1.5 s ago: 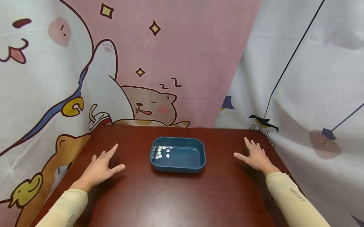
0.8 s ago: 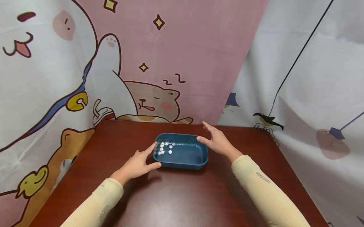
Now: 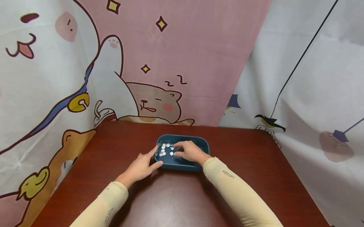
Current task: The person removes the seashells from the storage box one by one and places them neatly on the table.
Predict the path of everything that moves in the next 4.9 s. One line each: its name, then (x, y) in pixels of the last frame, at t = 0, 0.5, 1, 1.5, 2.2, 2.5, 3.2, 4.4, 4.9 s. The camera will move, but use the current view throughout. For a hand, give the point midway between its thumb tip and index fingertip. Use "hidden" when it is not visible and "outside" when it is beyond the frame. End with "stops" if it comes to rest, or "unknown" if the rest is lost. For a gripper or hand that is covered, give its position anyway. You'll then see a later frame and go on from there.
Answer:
small white seashell: (172, 153) (172, 153) (172, 154) (172, 154) (171, 154) (171, 154) (171, 154) (214, 148) (213, 148)
right hand: (177, 150) (174, 154) (174, 155) (173, 155) (174, 156) (174, 157) (174, 157) (218, 148) (217, 149)

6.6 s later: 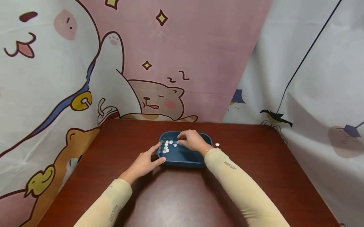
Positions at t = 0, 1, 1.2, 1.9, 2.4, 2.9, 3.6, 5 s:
small pale seashell: (175, 145) (174, 147) (174, 148) (179, 146) (226, 140) (223, 146) (222, 145) (221, 145)
right hand: (182, 140) (177, 146) (176, 147) (183, 146) (231, 141) (228, 147) (226, 146) (225, 145)

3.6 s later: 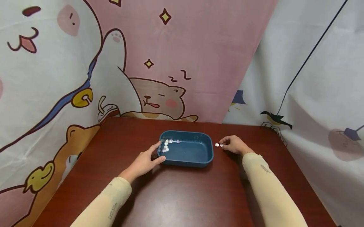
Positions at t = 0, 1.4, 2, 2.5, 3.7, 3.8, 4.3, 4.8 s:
right hand: (226, 146) (225, 146) (225, 146) (225, 146) (225, 143) (223, 136) (170, 149) (169, 152)

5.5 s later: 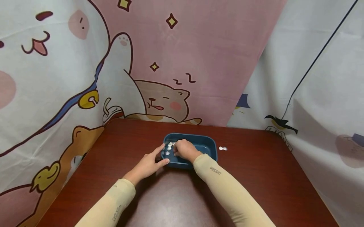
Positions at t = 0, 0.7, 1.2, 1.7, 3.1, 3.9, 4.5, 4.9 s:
small lilac-white seashell: hidden (179, 156) (180, 154) (180, 152) (231, 142) (229, 149) stops
right hand: (178, 155) (181, 156) (183, 155) (182, 152) (234, 144) (233, 150) stops

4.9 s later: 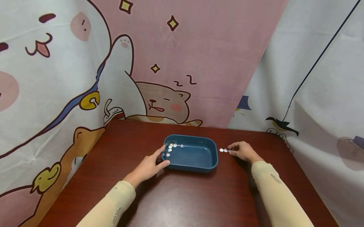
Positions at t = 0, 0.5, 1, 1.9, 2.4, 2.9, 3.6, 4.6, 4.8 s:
small white seashell: (168, 154) (168, 154) (168, 154) (168, 155) hidden hidden hidden (238, 149) (238, 151)
right hand: (233, 152) (233, 152) (228, 137) (171, 155) (169, 156) (170, 157) (174, 158) (242, 150) (241, 153)

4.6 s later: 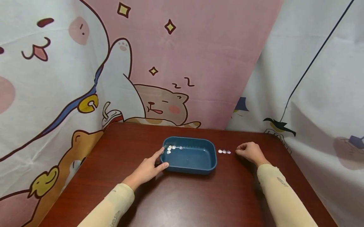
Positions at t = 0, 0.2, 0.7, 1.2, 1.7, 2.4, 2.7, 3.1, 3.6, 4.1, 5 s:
right hand: (241, 151) (240, 154) (237, 153) (237, 153) (237, 146) (183, 148) (182, 150) (184, 151) (185, 151) (186, 151) (184, 155)

